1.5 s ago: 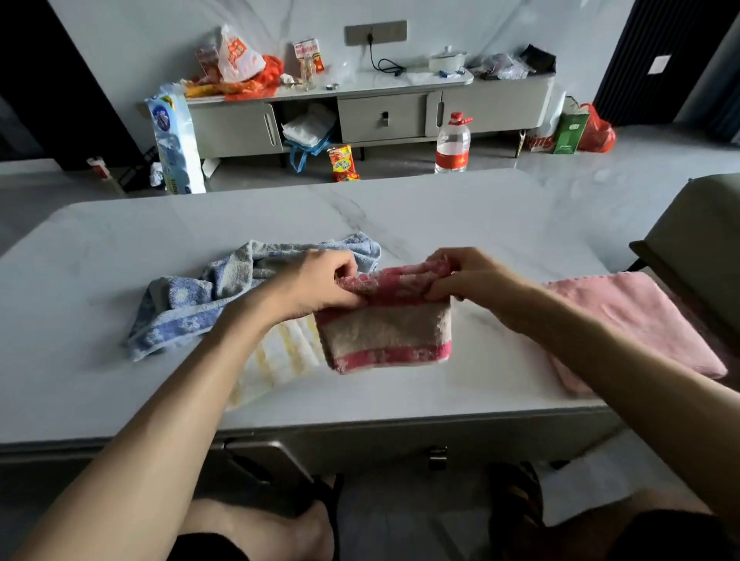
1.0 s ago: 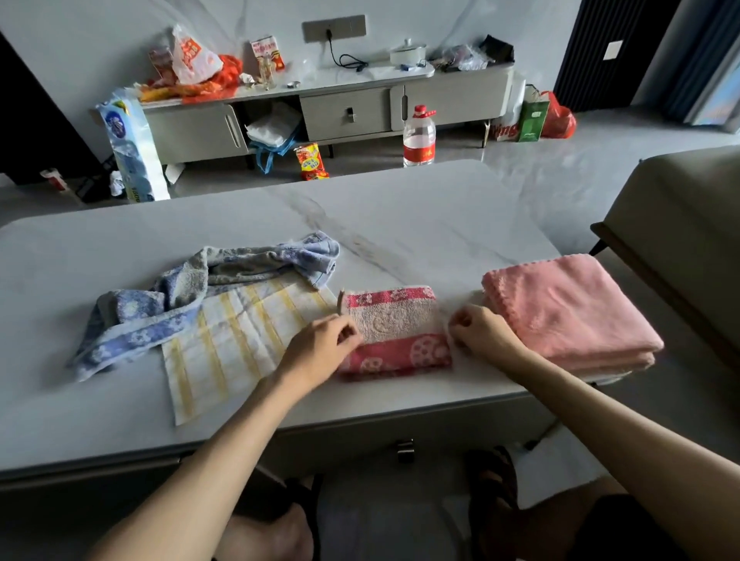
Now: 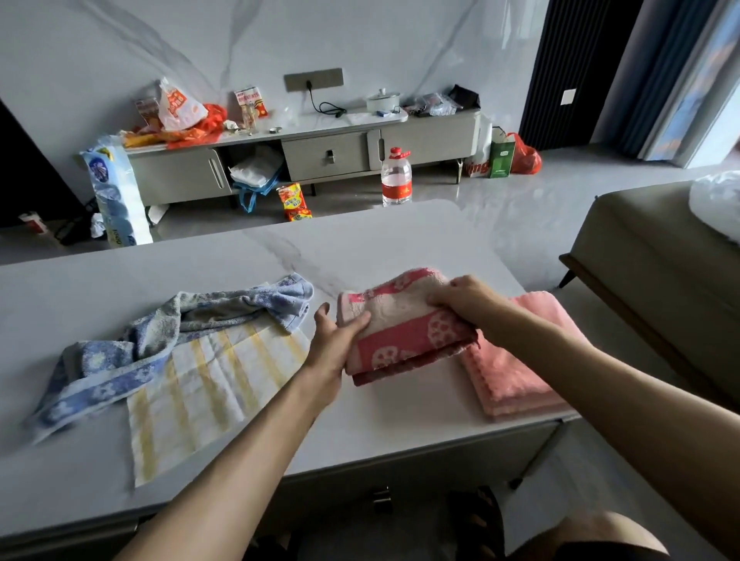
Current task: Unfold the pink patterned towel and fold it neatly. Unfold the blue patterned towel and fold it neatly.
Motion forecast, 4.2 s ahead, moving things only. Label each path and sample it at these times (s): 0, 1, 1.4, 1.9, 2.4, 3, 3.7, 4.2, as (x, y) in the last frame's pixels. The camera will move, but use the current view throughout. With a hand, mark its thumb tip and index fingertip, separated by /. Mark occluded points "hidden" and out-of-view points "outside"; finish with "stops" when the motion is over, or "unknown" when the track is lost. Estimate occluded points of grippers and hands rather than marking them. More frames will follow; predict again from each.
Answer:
pink patterned towel: (405, 326) (470, 288) (480, 284) stops
blue patterned towel: (168, 327) (168, 327) (168, 327) (211, 332) (208, 297) (341, 377) (337, 402) (321, 393)
left hand: (369, 314)/(340, 303) (451, 299)/(443, 274) (321, 314)/(326, 310) (116, 390)/(99, 381) (22, 264)/(23, 263) (254, 359)/(252, 332) (243, 333)/(245, 314) (198, 331)/(204, 333)
right hand: (428, 301)/(434, 306) (500, 280)/(487, 269) (374, 307)/(365, 298) (269, 311)/(273, 318) (219, 253)/(216, 221) (378, 368)/(391, 385) (294, 340)/(282, 333) (281, 356)/(277, 336)

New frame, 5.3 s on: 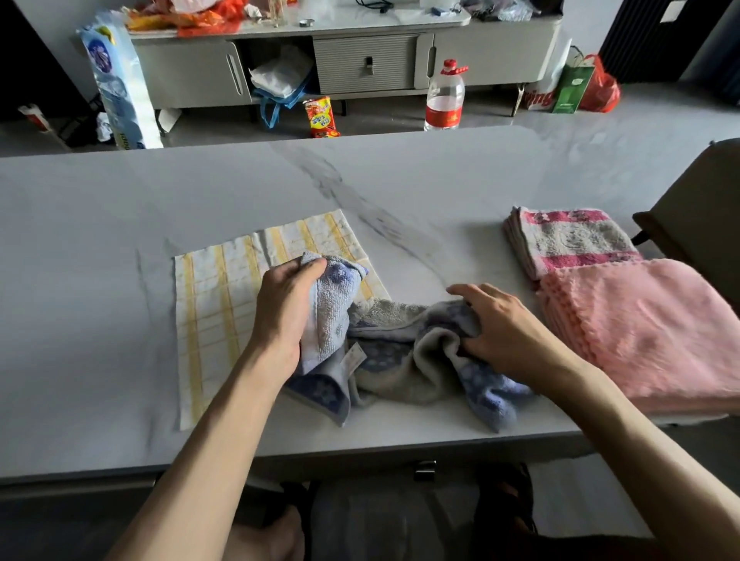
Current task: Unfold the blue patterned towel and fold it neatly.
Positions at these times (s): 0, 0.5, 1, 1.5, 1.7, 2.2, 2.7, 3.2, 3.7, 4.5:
blue patterned towel: (395, 347) (411, 357) (403, 357) (405, 356) (404, 357) (399, 356) (393, 357) (386, 360) (383, 361) (375, 377)
left hand: (327, 262)/(335, 272) (359, 272)/(359, 286) (359, 276)/(363, 286) (369, 281)/(370, 284) (370, 283)/(372, 286) (384, 291)/(383, 292) (389, 301)/(400, 291) (383, 308)/(395, 296) (400, 321)/(391, 312) (367, 214)/(377, 181)
right hand: (455, 335)/(448, 297) (484, 322)/(461, 300) (438, 339)/(441, 302) (458, 318)/(491, 328) (453, 344)/(488, 337) (414, 337)/(399, 315) (393, 319)/(406, 298) (390, 311)/(400, 301) (385, 306)/(388, 296) (366, 195)/(366, 177)

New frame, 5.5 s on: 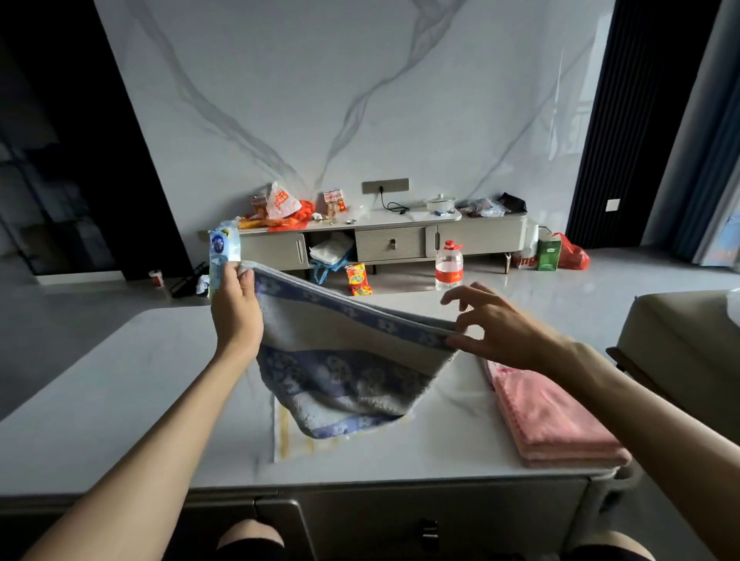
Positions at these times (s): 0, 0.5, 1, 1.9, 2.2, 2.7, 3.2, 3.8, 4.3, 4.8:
blue patterned towel: (345, 356) (372, 387) (371, 341) (358, 385) (346, 397) (351, 378) (346, 374) (344, 367) (345, 390) (394, 384)
left hand: (245, 269)/(246, 275) (258, 286)/(270, 280) (264, 290)/(275, 286) (343, 307)/(350, 309) (330, 314)/(331, 316) (287, 315)/(284, 325) (285, 298)/(277, 310) (284, 281)/(277, 290) (363, 301)/(362, 301) (286, 310)/(294, 309)
right hand: (446, 340)/(458, 341) (458, 303)/(463, 285) (460, 275)/(464, 285) (402, 405)/(401, 410) (391, 424)/(388, 419) (444, 394)/(439, 386) (444, 404)/(426, 379) (434, 406)/(420, 379) (368, 305)/(368, 299) (464, 290)/(465, 289)

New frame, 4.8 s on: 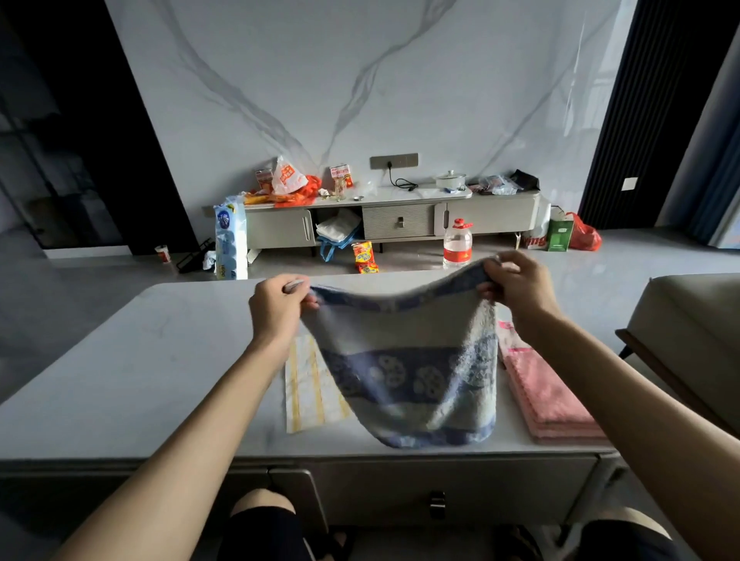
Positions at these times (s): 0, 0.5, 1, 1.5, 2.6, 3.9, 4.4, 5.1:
blue patterned towel: (410, 361) (380, 338) (380, 364) (382, 331) (379, 389) (389, 388) (378, 376) (341, 384)
left hand: (301, 285)/(309, 283) (270, 272)/(279, 276) (291, 271)/(294, 274) (294, 340)/(296, 345) (311, 358)/(308, 363) (383, 398)/(373, 359) (375, 388)/(364, 356) (316, 355)/(321, 370)
right hand: (485, 267)/(485, 265) (493, 271)/(489, 273) (473, 269)/(470, 272) (485, 331)/(482, 336) (440, 345)/(440, 350) (438, 372)/(458, 366) (399, 333)/(403, 340) (308, 378)/(316, 367)

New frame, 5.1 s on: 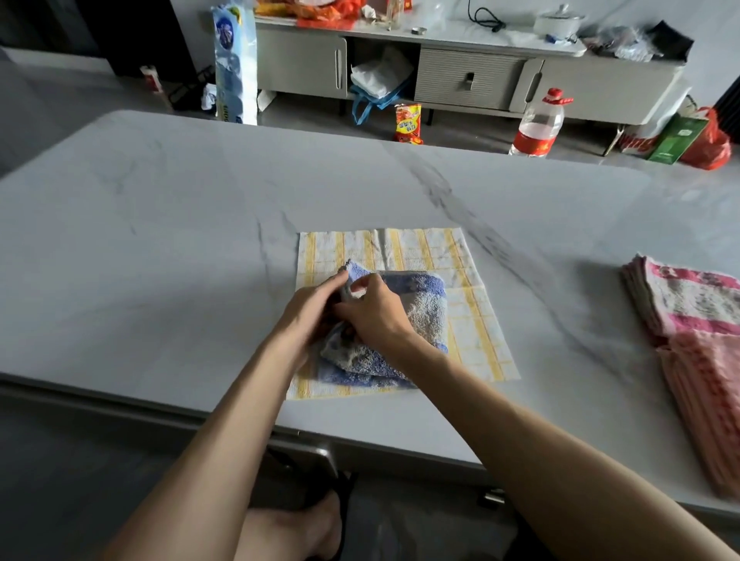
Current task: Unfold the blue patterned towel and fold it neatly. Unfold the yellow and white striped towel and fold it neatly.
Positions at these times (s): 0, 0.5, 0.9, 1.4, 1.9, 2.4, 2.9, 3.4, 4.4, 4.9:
blue patterned towel: (391, 326) (383, 330) (383, 335) (398, 331) (452, 284) outside outside outside outside outside
yellow and white striped towel: (405, 257) (405, 257) (405, 257) (405, 257) (405, 257) (405, 257) (405, 257) (405, 257) (474, 344) (523, 352)
left hand: (357, 274)/(360, 296) (353, 295)/(339, 257) (374, 320)/(362, 282) (374, 319)/(363, 282) (382, 252)/(398, 282) (689, 269)/(648, 207) (697, 309)/(688, 276) (667, 300)/(650, 263) (426, 317)/(401, 290) (425, 299)/(430, 304)
right hand: (339, 307)/(352, 289) (393, 310)/(406, 279) (388, 320)/(409, 281) (398, 315)/(409, 324) (462, 232)/(465, 243) outside outside outside (553, 335)/(548, 348) (548, 311)/(515, 310)

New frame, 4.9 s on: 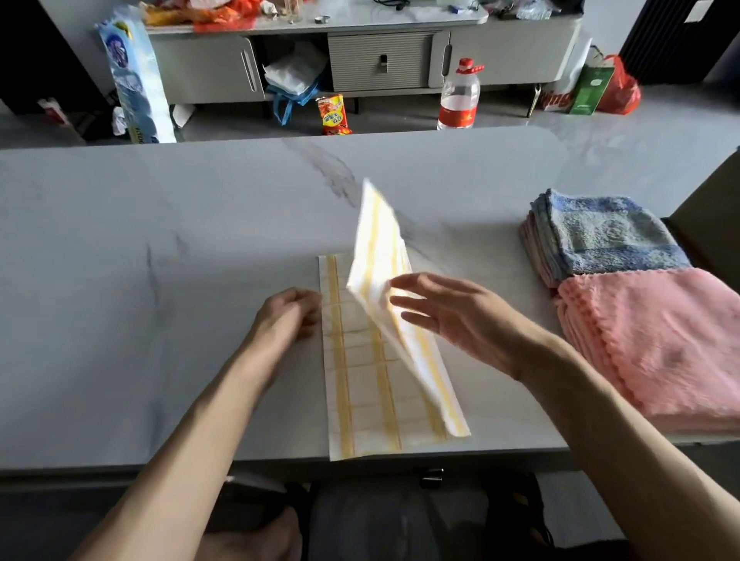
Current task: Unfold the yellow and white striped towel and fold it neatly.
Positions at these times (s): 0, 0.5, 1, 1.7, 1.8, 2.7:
yellow and white striped towel: (387, 335) (369, 362) (371, 331) (357, 382) (356, 380) (581, 211)
left hand: (316, 296)/(323, 300) (336, 326)/(311, 289) (336, 318)/(338, 297) (341, 322)/(342, 298) (350, 312)/(348, 284) (531, 245)/(517, 198)
right hand: (415, 287)/(392, 291) (406, 321)/(411, 320) (411, 322)/(397, 305) (387, 338)/(385, 319) (382, 335)/(387, 328) (633, 221)/(611, 184)

